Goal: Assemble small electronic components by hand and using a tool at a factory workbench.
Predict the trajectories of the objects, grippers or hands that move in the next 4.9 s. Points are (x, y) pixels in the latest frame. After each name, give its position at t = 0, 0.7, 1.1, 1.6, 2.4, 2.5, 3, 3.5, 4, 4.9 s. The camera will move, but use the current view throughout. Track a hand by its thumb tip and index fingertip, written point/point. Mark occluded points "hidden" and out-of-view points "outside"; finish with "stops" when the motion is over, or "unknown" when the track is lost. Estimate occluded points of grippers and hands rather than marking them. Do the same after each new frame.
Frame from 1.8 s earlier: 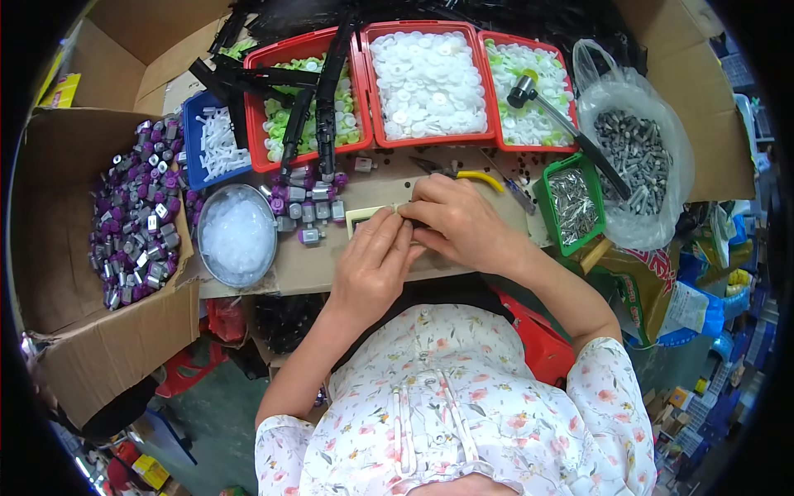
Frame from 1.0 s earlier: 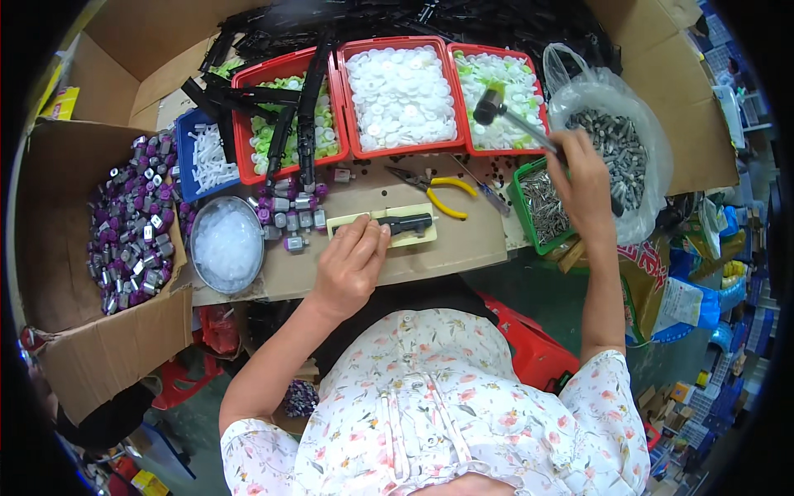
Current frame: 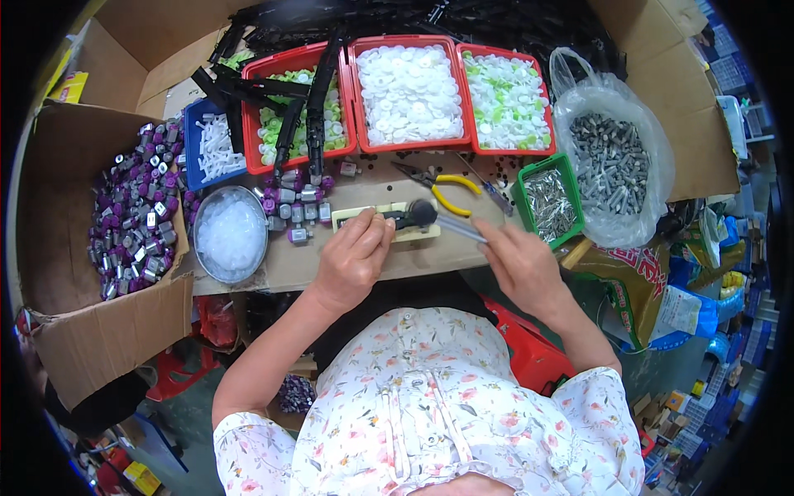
hammer with black grip: (469, 231) (490, 226) (463, 237) (467, 222) (447, 220) (444, 222) (479, 235) (495, 227) (536, 130) (542, 138)
yellow-handled pliers: (435, 184) (435, 184) (435, 184) (435, 184) (435, 184) (435, 184) (435, 184) (435, 184) (435, 184) (447, 205)
black plastic gearbox assembly: (396, 219) (397, 219) (395, 219) (386, 220) (386, 221) (387, 219) (387, 219) (391, 222) (394, 219) (367, 215)
left hand: (381, 239)/(392, 221) (379, 241)/(391, 221) (380, 239)/(392, 218) (402, 251)/(404, 235) (403, 253)/(404, 236) (403, 253)/(405, 236) (388, 244)/(391, 225) (389, 244)/(391, 229) (387, 231)/(389, 211) (377, 224)/(377, 199)
right hand: (483, 250)/(477, 217) (506, 243)/(503, 210) (477, 254)/(468, 225) (470, 239)/(462, 206) (455, 236)/(440, 204) (465, 228)/(455, 198) (483, 254)/(479, 224) (506, 240)/(499, 216) (524, 142)/(530, 129) (472, 223)/(458, 213)

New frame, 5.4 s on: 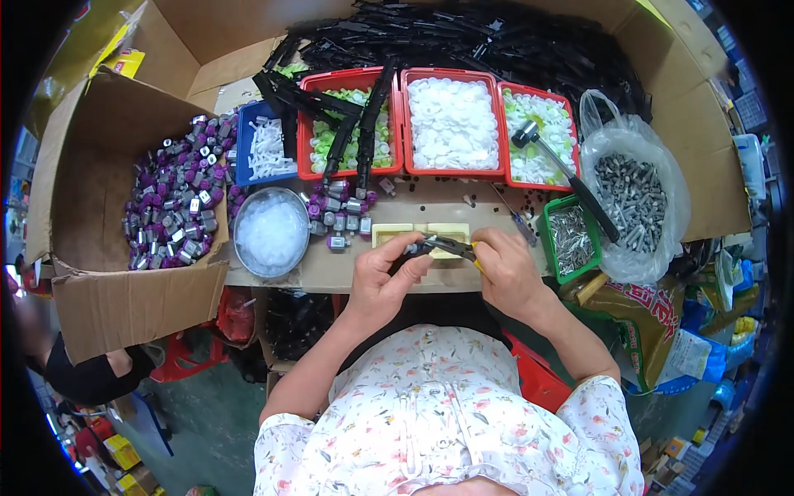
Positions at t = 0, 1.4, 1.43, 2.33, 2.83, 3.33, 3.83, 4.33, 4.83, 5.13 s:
yellow-handled pliers: (466, 250) (469, 214) stops
long black plastic housing: (366, 150) (369, 139) (369, 139) (423, 239) (421, 239) (417, 239) stops
small silver and purple motor: hidden hidden hidden hidden hidden hidden (364, 224) (369, 223) (386, 238) (388, 238)
left hand: (422, 260)/(423, 238) (344, 313)/(345, 305) (348, 313)/(350, 304) (399, 262)/(405, 238) (405, 266)/(407, 239) (363, 252)/(357, 231) (353, 220)/(360, 200) (369, 232)/(364, 207) (367, 247)/(365, 232) (388, 257)/(392, 241)
right hand: (482, 261)/(478, 258) (372, 194)/(367, 172) (373, 191)/(369, 172) (459, 245)/(461, 237) (448, 239)/(449, 229) (372, 213)/(364, 199) (380, 227)/(365, 207) (385, 244)/(383, 218) (404, 248)/(399, 228) (403, 250)/(397, 232)

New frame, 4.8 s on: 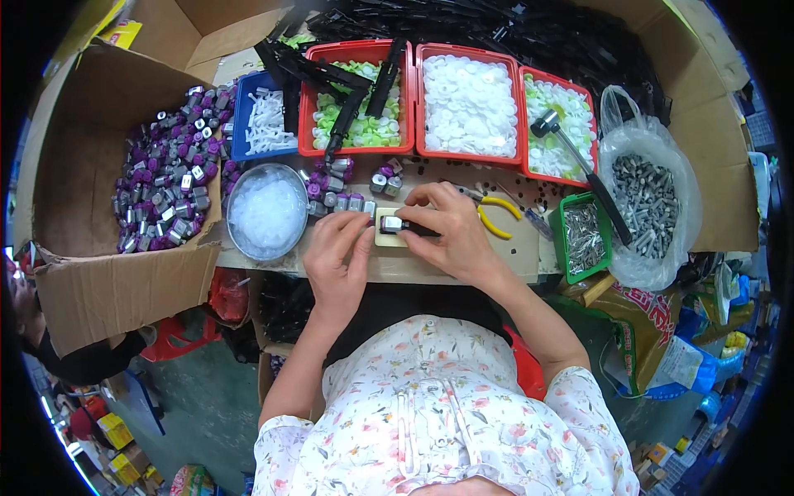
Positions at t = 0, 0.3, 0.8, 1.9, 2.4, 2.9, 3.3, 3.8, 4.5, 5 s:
long black plastic housing: (422, 228) (420, 228) (442, 227) (442, 227) (442, 227) (442, 227) (442, 227) (442, 227) (426, 228) (419, 229)
small green gear: hidden hidden hidden hidden (391, 176) (458, 238) (461, 241) (450, 235) (420, 228) (411, 229)
thin metal pin: hidden hidden hidden hidden hidden (490, 243) (472, 243) (455, 237) hidden hidden
left hand: (369, 232)/(368, 216) (391, 243)/(397, 226) (392, 221)/(393, 206) (356, 101)/(354, 97) (384, 170)/(383, 158) (447, 231)/(446, 220) (448, 236)/(448, 225) (436, 237)/(436, 218) (402, 245)/(394, 214) (406, 254)/(408, 235)
right hand: (409, 235)/(405, 214) (408, 237)/(402, 217) (544, 220)/(547, 204) (572, 222)/(574, 222) (582, 223)/(584, 221) (503, 246)/(510, 240) (482, 248)/(488, 241) (462, 247)/(466, 236) (434, 233)/(431, 223) (426, 232)/(423, 222)

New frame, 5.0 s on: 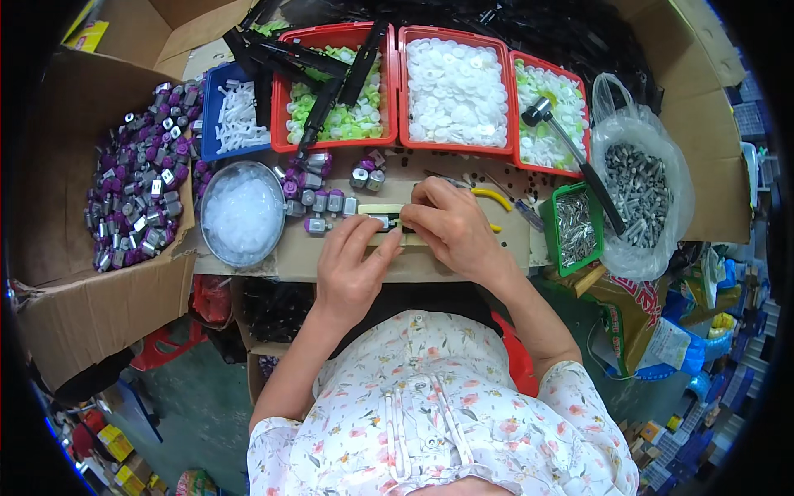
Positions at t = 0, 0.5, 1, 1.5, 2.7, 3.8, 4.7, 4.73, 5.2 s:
white plastic gear: hidden hidden hidden hidden (463, 214) (450, 229) (423, 242) (421, 243) (413, 224)
left hand: (391, 251)/(393, 231) (395, 247)/(400, 230) (421, 168)/(417, 162) (452, 124)/(445, 121) (453, 215)/(457, 203) (439, 228)/(443, 222) (413, 248)/(407, 218) (415, 251)/(411, 217) (395, 248)/(394, 221)
right hand: (412, 227)/(408, 217) (432, 220)/(433, 207) (572, 223)/(574, 218) (568, 223)/(571, 219) (482, 236)/(489, 232) (462, 230)/(469, 225) (432, 241)/(435, 231) (431, 242)/(433, 233) (425, 235)/(424, 223)

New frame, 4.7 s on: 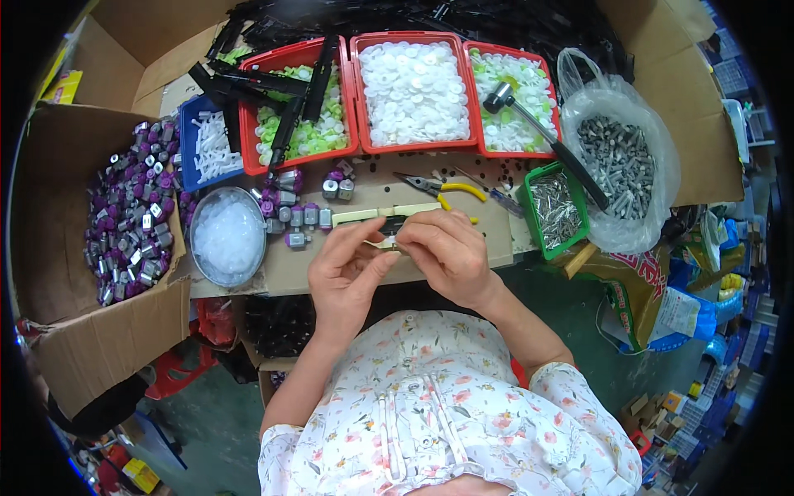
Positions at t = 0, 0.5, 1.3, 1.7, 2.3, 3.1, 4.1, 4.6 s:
long black plastic housing: (390, 226) (386, 226) (386, 226) (384, 224) (409, 223) (415, 225) hidden hidden
white plastic gear: (396, 244) (387, 227) hidden hidden hidden hidden hidden hidden
small white gear: hidden hidden hidden hidden hidden hidden (479, 161) (461, 178)
left hand: (391, 253)/(383, 221) (374, 252)/(368, 227) (382, 260)/(386, 242) (376, 262)/(381, 238) (401, 241)/(407, 221) (490, 135)/(492, 137) (472, 165)/(470, 159) (454, 190)/(458, 183)
right hand: (406, 242)/(404, 233) (401, 236)/(398, 225) (399, 237)/(393, 226) (402, 240)/(390, 229) (552, 203)/(556, 195) (556, 205)/(559, 203) (498, 178)/(501, 167) (470, 193)/(477, 178)

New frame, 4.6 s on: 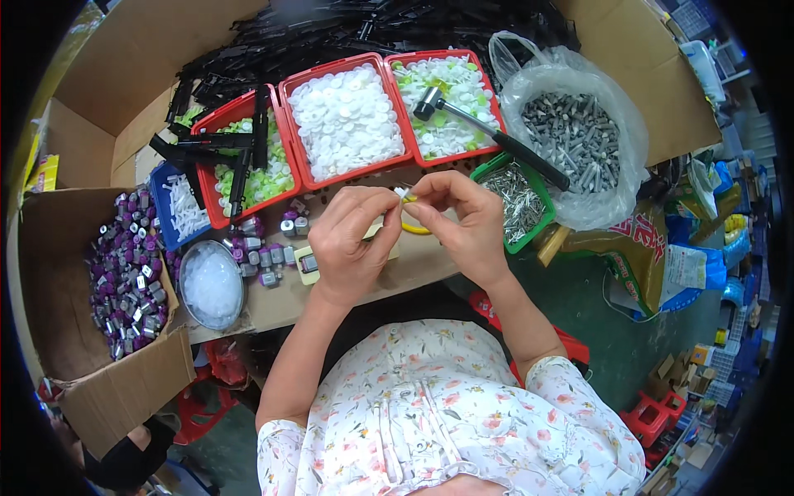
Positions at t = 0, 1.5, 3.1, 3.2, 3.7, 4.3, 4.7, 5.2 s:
small white gear: (402, 193) (348, 251) hidden hidden (353, 250) stops
small white plastic shaft: hidden hidden hidden hidden hidden (185, 200) (172, 200) (198, 282)
small gray cylinder: hidden hidden hidden hidden hidden hidden (536, 118) (507, 129)
left hand: (393, 207)/(393, 201) (345, 276)/(331, 258) (346, 279)/(341, 265) (334, 281)/(328, 266) (184, 221)/(179, 212) (187, 202)/(183, 195) (171, 199)/(169, 196) (196, 281)/(195, 276)
right hand: (412, 207)/(415, 191) (366, 256)/(356, 246) (533, 128)/(529, 118) (538, 128)/(532, 114) (548, 113)/(547, 105) (554, 123)/(553, 114) (546, 123)/(544, 114) (518, 129)/(514, 119)

